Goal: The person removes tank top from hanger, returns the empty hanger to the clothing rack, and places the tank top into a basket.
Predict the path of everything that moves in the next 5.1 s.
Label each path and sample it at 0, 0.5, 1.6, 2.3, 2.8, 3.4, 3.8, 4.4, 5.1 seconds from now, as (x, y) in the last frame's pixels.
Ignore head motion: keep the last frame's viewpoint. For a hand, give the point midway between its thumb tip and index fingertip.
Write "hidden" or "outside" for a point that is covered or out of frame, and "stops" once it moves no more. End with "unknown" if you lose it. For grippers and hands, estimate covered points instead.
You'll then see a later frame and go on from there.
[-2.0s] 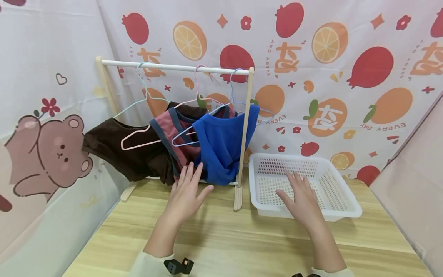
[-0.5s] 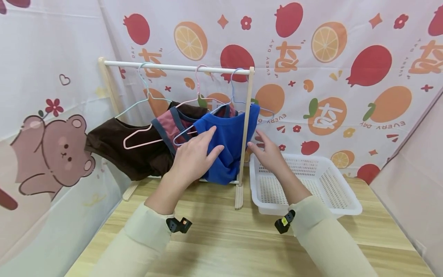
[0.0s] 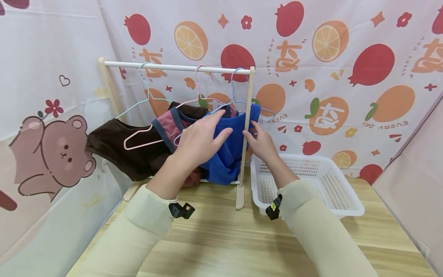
blue tank top: (227, 152) (227, 152) (227, 152) (232, 145) (233, 145) (231, 145) (231, 144) (231, 142) (221, 151)
light blue wire hanger: (229, 116) (229, 116) (231, 114) (231, 114) (232, 114) (231, 114) (229, 111) (224, 109) (204, 130)
left hand: (216, 121) (216, 108) (223, 97) (224, 104) (225, 106) (225, 106) (221, 102) (214, 98) (186, 124)

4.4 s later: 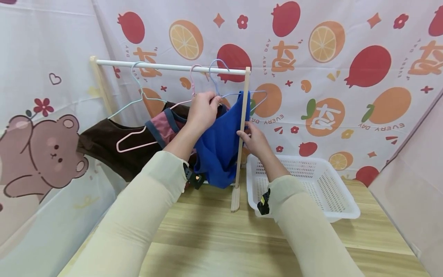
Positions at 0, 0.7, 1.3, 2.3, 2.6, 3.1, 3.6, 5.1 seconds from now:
blue tank top: (221, 145) (212, 153) (208, 162) (208, 170) (210, 176) (218, 179) (220, 181) (223, 182)
light blue wire hanger: (219, 109) (199, 131) (188, 147) (201, 155) (206, 158) (213, 164) (217, 168) (211, 165)
left hand: (209, 98) (179, 125) (166, 144) (179, 146) (191, 148) (204, 153) (209, 159) (196, 154)
right hand: (228, 126) (228, 127) (228, 127) (256, 125) (249, 135) (225, 163) (231, 174) (268, 171)

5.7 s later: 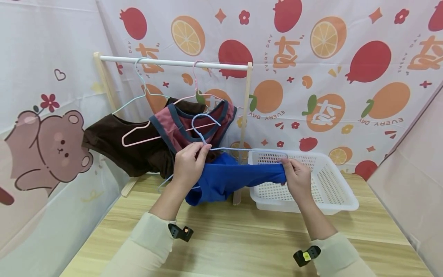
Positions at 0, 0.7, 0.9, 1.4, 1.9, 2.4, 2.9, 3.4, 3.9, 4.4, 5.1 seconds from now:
blue tank top: (225, 177) (224, 182) (224, 183) (222, 180) (222, 179) (224, 177) (222, 181) (220, 184) (219, 185) (217, 192) (217, 197)
light blue wire hanger: (213, 158) (224, 161) (227, 161) (231, 156) (229, 145) (231, 143) (232, 144) (229, 142) (227, 139) (225, 136) (222, 133)
left hand: (196, 149) (203, 151) (206, 151) (207, 146) (197, 139) (200, 141) (199, 146) (196, 143) (194, 143) (191, 138) (187, 135)
right hand: (269, 161) (246, 171) (237, 172) (217, 180) (216, 181) (203, 183) (208, 181) (207, 185) (205, 190) (205, 198) (210, 213)

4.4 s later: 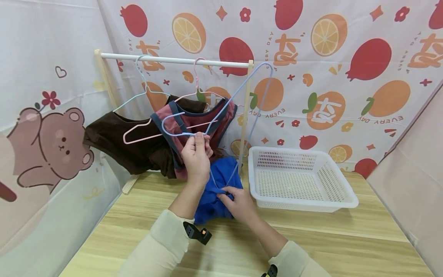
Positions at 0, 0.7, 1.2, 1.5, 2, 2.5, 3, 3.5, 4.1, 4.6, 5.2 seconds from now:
light blue wire hanger: (226, 133) (223, 130) (214, 129) (210, 132) (211, 127) (221, 102) (233, 93) (231, 110) stops
left hand: (192, 136) (188, 132) (181, 132) (180, 133) (187, 126) (205, 90) (218, 77) (220, 94) (219, 100) (232, 132) (213, 170)
right hand: (206, 195) (211, 210) (211, 215) (210, 215) (211, 215) (212, 215) (212, 214) (213, 217) (209, 212) stops

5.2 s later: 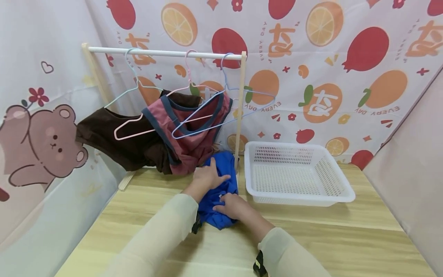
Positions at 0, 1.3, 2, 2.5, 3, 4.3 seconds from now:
blue tank top: (219, 191) (218, 182) (217, 173) (221, 173) (229, 170) (237, 164)
left hand: (208, 167) (204, 161) (201, 149) (208, 145) (224, 149) (205, 155)
right hand: (205, 211) (207, 202) (206, 188) (217, 166) (216, 164) (233, 157)

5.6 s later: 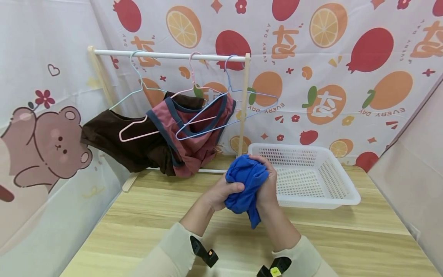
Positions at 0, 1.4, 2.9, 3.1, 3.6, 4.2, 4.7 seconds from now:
blue tank top: (246, 183) (247, 164) (267, 170) (267, 170) (273, 174) (272, 174) (266, 174)
left hand: (236, 174) (235, 152) (256, 174) (255, 178) (256, 181) stops
right hand: (243, 157) (235, 158) (262, 160) (263, 159) (250, 169) stops

